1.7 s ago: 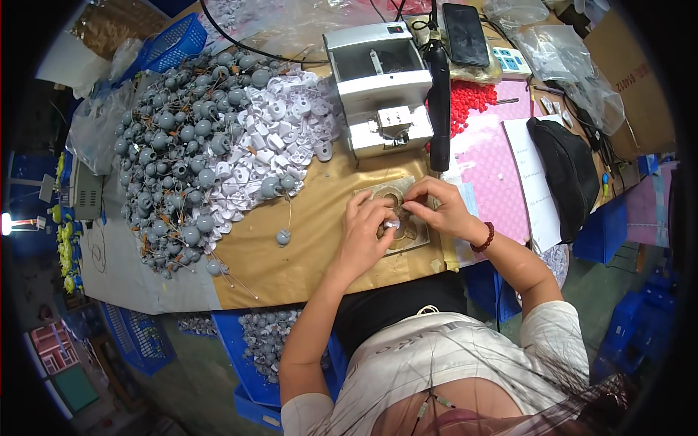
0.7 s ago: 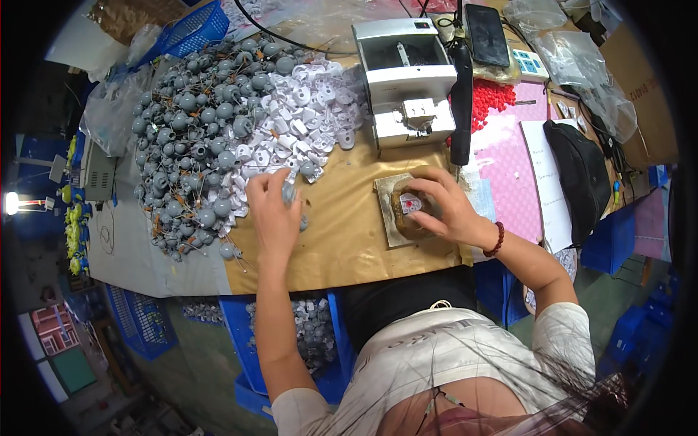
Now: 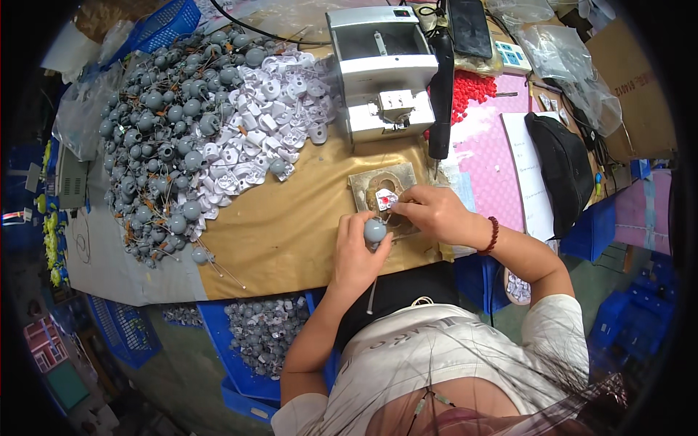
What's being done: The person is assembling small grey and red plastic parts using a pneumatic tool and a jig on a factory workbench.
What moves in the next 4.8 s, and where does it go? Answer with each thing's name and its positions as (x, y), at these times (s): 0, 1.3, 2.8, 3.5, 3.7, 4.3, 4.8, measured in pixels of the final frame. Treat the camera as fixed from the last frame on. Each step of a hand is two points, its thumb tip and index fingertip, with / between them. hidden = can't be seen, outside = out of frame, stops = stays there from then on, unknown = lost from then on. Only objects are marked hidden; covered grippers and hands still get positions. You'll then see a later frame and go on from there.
black electric screwdriver: (441, 93) (441, 93) (441, 93) (451, 87) (528, 82) (410, 54) (443, 125)
grey ball pair on string: (374, 230) (371, 212) (378, 200) (390, 190) (389, 188) (391, 191) hidden
left hand: (386, 236)/(369, 214) (375, 226)/(384, 203) (379, 220)/(382, 204) (388, 206)/(388, 185) stops
right hand: (408, 216)/(395, 208) (432, 193)/(426, 180) (379, 197)/(399, 182) (438, 102)/(456, 81) (471, 79)/(496, 39) (375, 93)/(383, 77) (387, 168)/(390, 104)

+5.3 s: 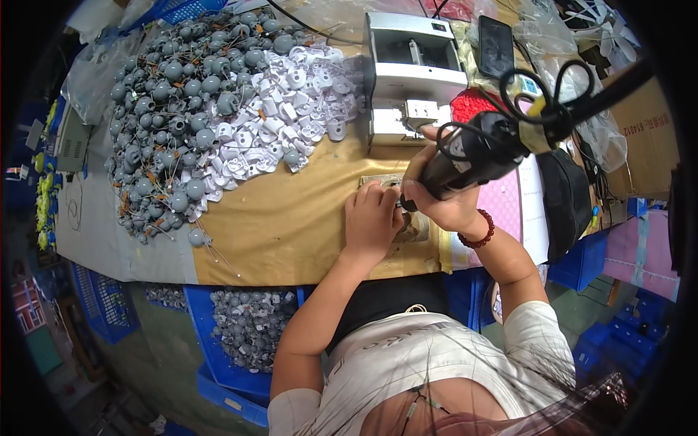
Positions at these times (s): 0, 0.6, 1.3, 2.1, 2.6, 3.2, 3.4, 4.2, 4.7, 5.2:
black electric screwdriver: (469, 156) (470, 198) (467, 103) stops
white plastic shell: hidden hidden hidden (387, 215) (358, 241) hidden hidden hidden hidden hidden
grey ball pair on string: hidden hidden (402, 198) (391, 203) (360, 229) hidden hidden hidden hidden hidden
white plastic shell: hidden hidden hidden hidden hidden hidden hidden (304, 177) (397, 212) (392, 204)
left hand: (395, 211)/(397, 192) (400, 213)/(398, 193) (395, 215)/(393, 196) (380, 219)/(380, 205) (352, 249)/(346, 235) (291, 203)/(283, 186) (300, 171)/(292, 152) (306, 188)/(302, 176) (387, 222)/(392, 210) (319, 167)/(315, 141)
right hand: (407, 183)/(420, 127) (409, 208)/(420, 177) (452, 164)/(455, 146) (400, 159)/(395, 164) (363, 179)/(356, 184) (480, 148)/(482, 138) (472, 145)/(474, 137) (471, 160)/(466, 155) (425, 203)/(427, 196) (400, 222)/(399, 212)

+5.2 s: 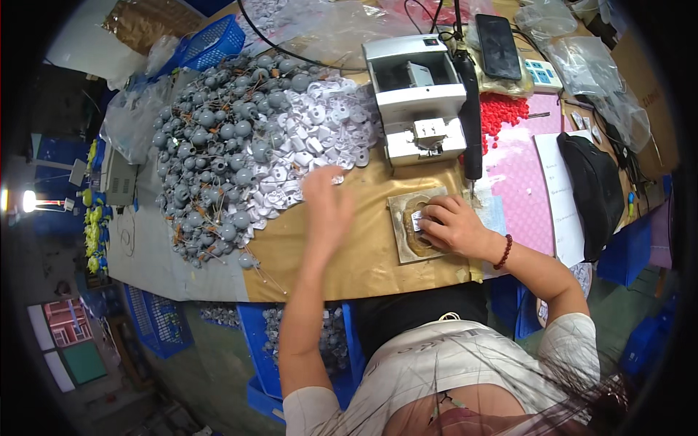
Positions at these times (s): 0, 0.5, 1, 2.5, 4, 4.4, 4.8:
grey ball pair on string: hidden (261, 154) (337, 188) (331, 219) hidden (432, 223) (434, 209)
grey ball pair on string: hidden hidden hidden (352, 212) (321, 200) stops
left hand: (347, 193)/(340, 170) (273, 154)/(264, 140) (348, 203)/(330, 160) (343, 230)/(333, 206) (414, 249)/(419, 224) stops
right hand: (428, 235)/(425, 226) (437, 221)/(435, 205) (404, 220)/(398, 202) (384, 207)/(380, 199) (452, 231)/(434, 218) (466, 216)/(460, 203) (439, 217)/(428, 189)

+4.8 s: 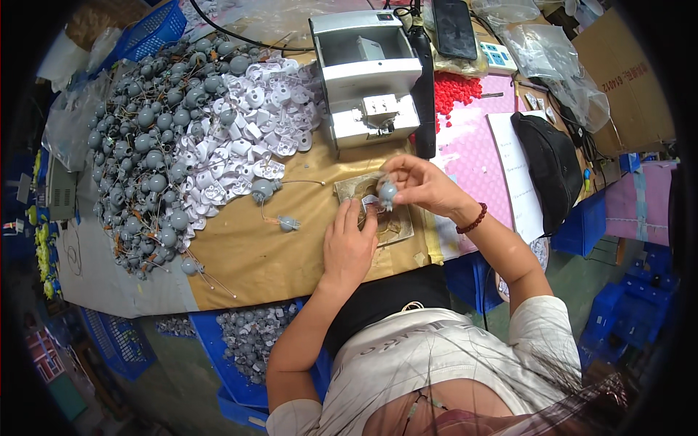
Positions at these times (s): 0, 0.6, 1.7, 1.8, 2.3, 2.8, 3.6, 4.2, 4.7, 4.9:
black electric screwdriver: (424, 93) (424, 93) (388, 36) (396, 57) (424, 129) (422, 137) (433, 201) (449, 87) (427, 102) (427, 102)
grey ball pair on string: (386, 193) (377, 194) (373, 193) (371, 193) hidden hidden hidden (375, 193) (378, 201) (376, 200)
left hand: (366, 232)/(371, 210) (372, 217)/(368, 199) (372, 214)/(368, 195) (373, 213)/(367, 194) (373, 212)/(367, 197) (372, 212)/(366, 200) (375, 218)/(370, 196) (372, 212)/(364, 190) (373, 217)/(367, 201) (372, 216)/(366, 200)
right hand: (393, 200)/(380, 172) (380, 205)/(375, 175) (349, 73)/(362, 44) (358, 102)/(365, 69) (369, 179)/(375, 116) (365, 193)/(370, 152) (381, 218)/(384, 181) (418, 120)/(432, 92) (376, 189)/(372, 181) (366, 169)/(364, 172)

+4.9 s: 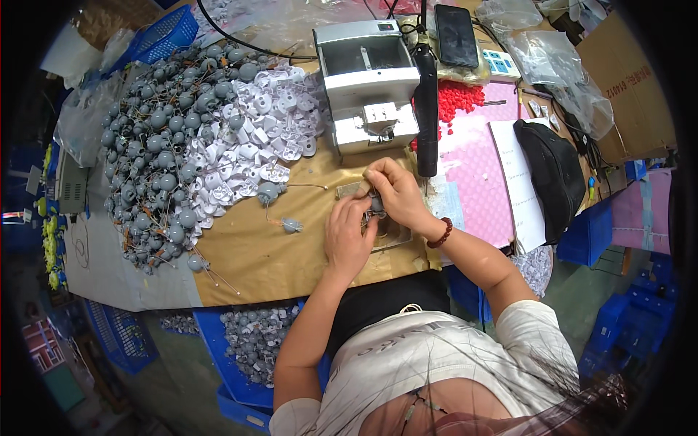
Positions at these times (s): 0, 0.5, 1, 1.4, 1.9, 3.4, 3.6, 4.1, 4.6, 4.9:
grey ball pair on string: (268, 193) (268, 193) (268, 193) (268, 193) (268, 193) (342, 269) (374, 290) (348, 249) (360, 250) (358, 248)
left hand: (373, 220)/(367, 204) (368, 231)/(364, 212) (268, 306)/(263, 288) (270, 175)/(261, 162) (364, 216)/(361, 204) (317, 255)/(314, 255) (365, 260)/(359, 267) (364, 247)/(357, 234) (369, 250)/(366, 237) (368, 247)/(364, 233)
right hand: (368, 174)/(366, 177) (369, 161)/(364, 169) (454, 135)/(452, 126) (454, 133)/(449, 121) (454, 129)/(450, 122) (385, 220)/(375, 208) (384, 228)/(378, 205) (392, 219)/(382, 213) (388, 227)/(383, 218) (388, 231)/(382, 221)

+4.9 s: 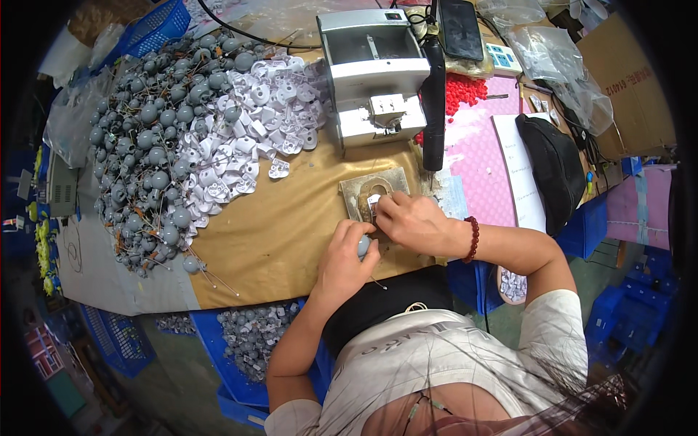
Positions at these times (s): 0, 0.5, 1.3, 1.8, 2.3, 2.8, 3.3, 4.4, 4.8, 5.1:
black electric screwdriver: (433, 104) (433, 104) (433, 104) (433, 104) (433, 104) (433, 104) (433, 104) (528, 88) (399, 42) (425, 103)
grey ball pair on string: (363, 245) (387, 222) (423, 185) (382, 196) (379, 193) (380, 196) (385, 196) (379, 194) (380, 195) hidden
left hand: (373, 244)/(369, 229) (368, 235)/(367, 210) (373, 233)/(376, 207) (374, 232)/(375, 212) (373, 220)/(372, 208) (368, 231)/(375, 211) (374, 234)/(378, 212) (375, 215)/(374, 195) stops
right hand: (393, 227)/(387, 217) (395, 232)/(385, 218) (422, 195)/(426, 180) (389, 207)/(376, 179) (383, 204)/(372, 174) (383, 208)/(367, 190) (389, 212)/(376, 196) (459, 87)/(490, 39) (359, 65)/(372, 37) (375, 157)/(380, 93)

